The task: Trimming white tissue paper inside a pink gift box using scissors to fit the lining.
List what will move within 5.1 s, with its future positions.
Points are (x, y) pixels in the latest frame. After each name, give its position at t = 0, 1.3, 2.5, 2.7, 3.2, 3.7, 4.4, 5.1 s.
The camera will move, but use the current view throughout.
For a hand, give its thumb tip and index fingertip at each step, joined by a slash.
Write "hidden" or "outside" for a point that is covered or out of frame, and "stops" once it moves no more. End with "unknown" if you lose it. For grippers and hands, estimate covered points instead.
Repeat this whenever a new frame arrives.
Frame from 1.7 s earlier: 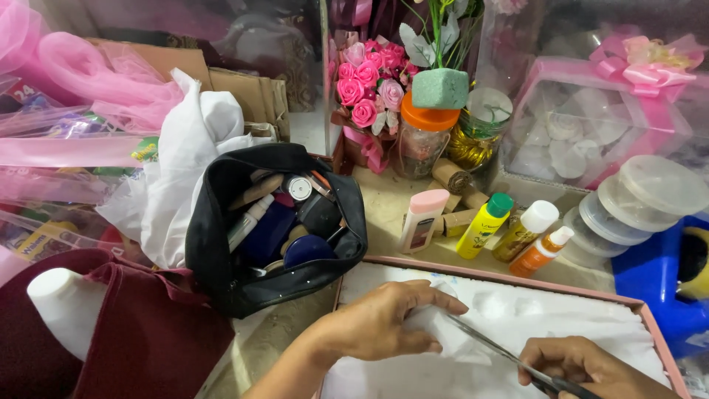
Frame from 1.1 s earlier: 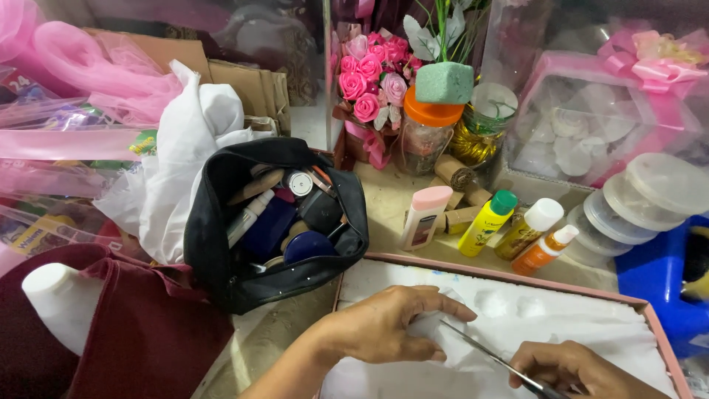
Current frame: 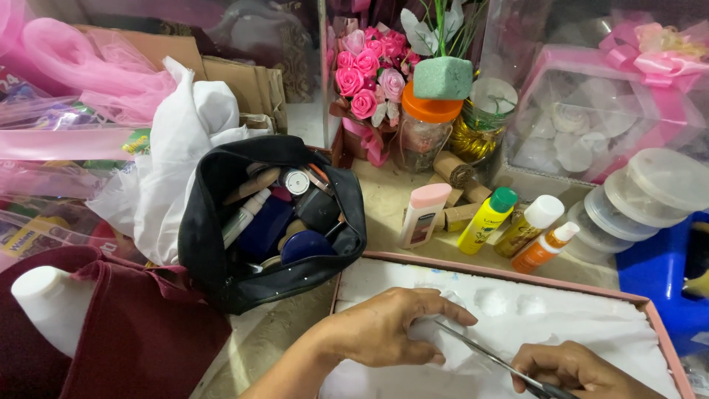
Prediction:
white tissue paper sheet: (485, 368) (486, 367) (486, 369) (486, 372) (487, 379) (486, 390) (489, 380) (489, 377)

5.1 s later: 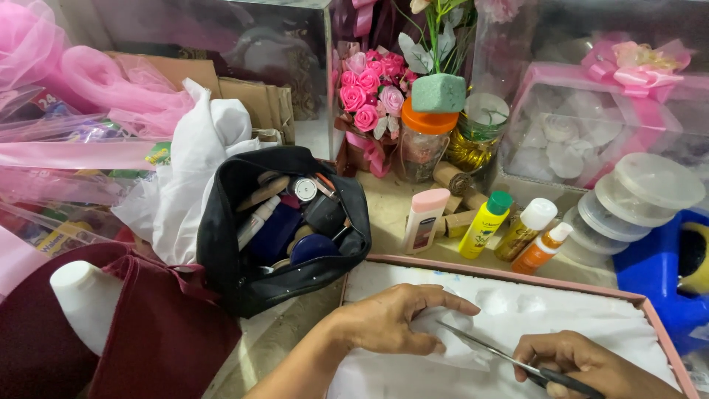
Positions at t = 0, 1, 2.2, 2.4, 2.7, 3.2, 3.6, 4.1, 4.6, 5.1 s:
black-handled scissors: (512, 359) (513, 363) (483, 318) (502, 308) (516, 306) (521, 302) (531, 316) (510, 316) (502, 323) (501, 324)
white tissue paper sheet: (490, 367) (489, 370) (492, 382) (492, 382) (501, 378) (511, 383) (507, 383) (492, 381) (486, 384) (483, 383)
left hand: (438, 350)/(476, 313) (435, 352)/(476, 316) (459, 314)/(465, 295) (441, 286)/(452, 275) (438, 320)/(434, 301) (434, 298)/(436, 297) (436, 290)/(439, 290) (443, 293)/(448, 298) (448, 305)/(455, 309) (447, 305)/(455, 308)
right hand: (533, 387)/(519, 385) (535, 389)/(523, 388) (508, 384)/(493, 315) (516, 359)/(499, 301) (544, 350)/(523, 303) (552, 347)/(529, 305) (596, 365)/(564, 308) (578, 357)/(548, 309) (568, 361)/(551, 324) (568, 363)/(556, 332)

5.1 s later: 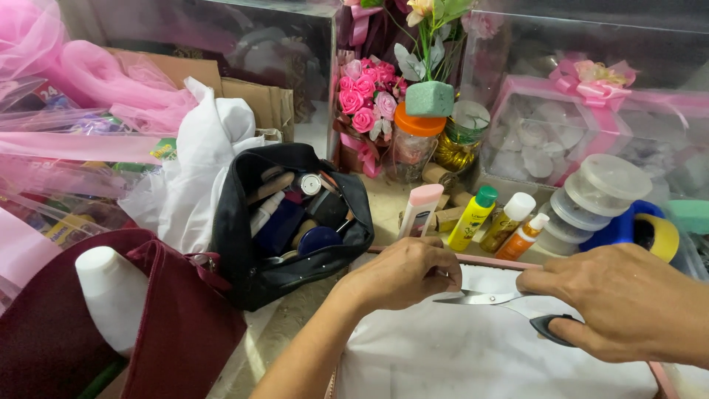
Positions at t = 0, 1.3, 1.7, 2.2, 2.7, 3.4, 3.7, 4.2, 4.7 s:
black-handled scissors: (495, 299) (504, 305) (504, 305) (508, 306) (500, 307) stops
right hand: (554, 327)/(542, 302) (563, 335)/(550, 307) (560, 337)/(560, 311) (568, 337)/(562, 316) (548, 345)/(540, 313) (539, 347)/(542, 315) (538, 351)/(543, 319) (552, 342)/(539, 322) (542, 346)/(539, 323)

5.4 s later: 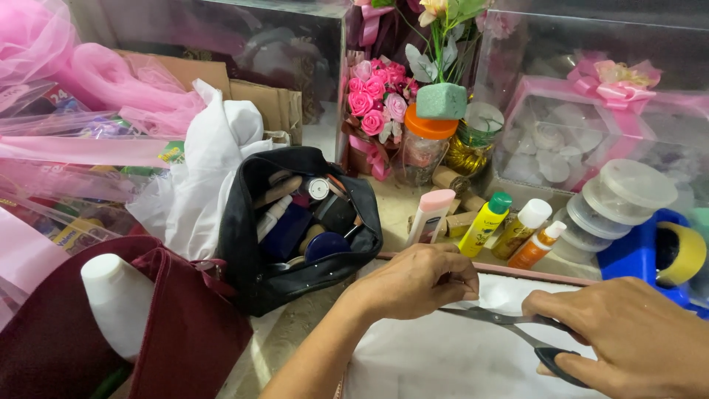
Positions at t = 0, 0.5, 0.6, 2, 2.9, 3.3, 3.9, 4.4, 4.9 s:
black-handled scissors: (504, 320) (508, 332) (508, 333) (510, 331) (497, 330) (500, 330) (487, 323) (488, 326) (518, 339)
right hand: (546, 365)/(543, 335) (563, 375)/(537, 334) (563, 377)/(540, 336) (546, 371)/(533, 345) (527, 378)/(521, 342) (524, 373)/(524, 345) (517, 380)/(508, 330) (524, 381)/(512, 334) (562, 390)/(547, 353)

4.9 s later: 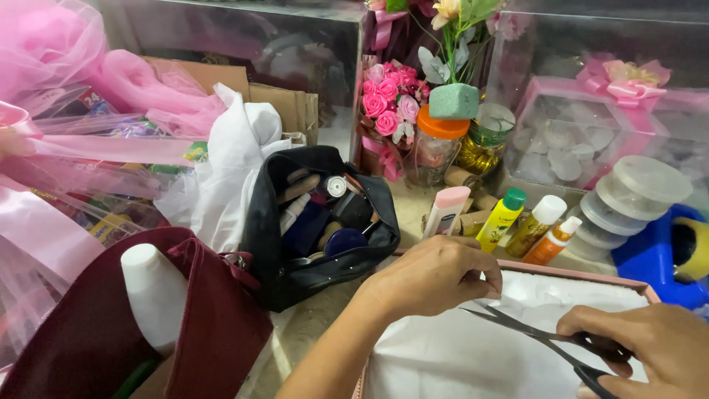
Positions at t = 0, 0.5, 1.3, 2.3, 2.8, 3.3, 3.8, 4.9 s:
black-handled scissors: (536, 334) (513, 323) (508, 325) (512, 329) (529, 333) (538, 338) (543, 343) (535, 342)
right hand: (582, 383)/(566, 347) (553, 374)/(539, 332) (552, 376)/(530, 332) (563, 375)/(543, 341) (580, 380)/(559, 346) (585, 377)/(562, 349) (597, 376)/(568, 355) (578, 385)/(560, 350)

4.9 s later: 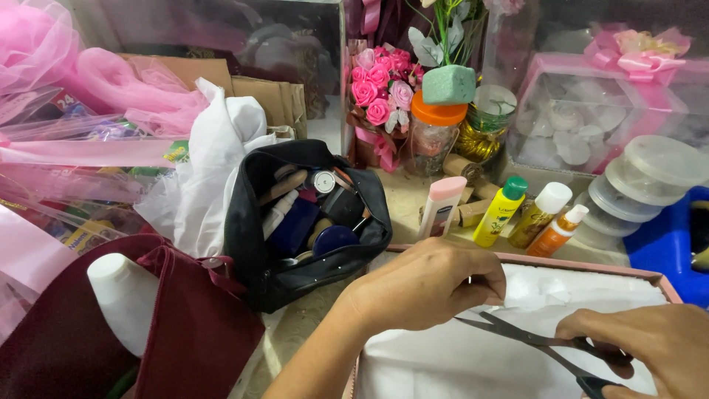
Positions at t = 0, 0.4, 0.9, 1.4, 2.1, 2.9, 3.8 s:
black-handled scissors: (536, 340) (539, 345) (539, 343) (529, 333) (568, 226) (546, 250) (545, 241)
white tissue paper sheet: (510, 355) (509, 355) (512, 356) (514, 356) (540, 361) (558, 369) (550, 365)
left hand: (486, 294)/(494, 298) (487, 296)/(496, 305) (489, 294)/(495, 303) (484, 282)/(493, 286) (476, 286)/(502, 280) (497, 313)/(515, 296) (473, 328)/(491, 296)
right hand: (581, 386)/(563, 348) (589, 387)/(567, 357) (595, 380)/(565, 354) (583, 373)/(553, 346) (575, 279)/(530, 229) (546, 283)/(519, 257) (554, 281)/(508, 255)

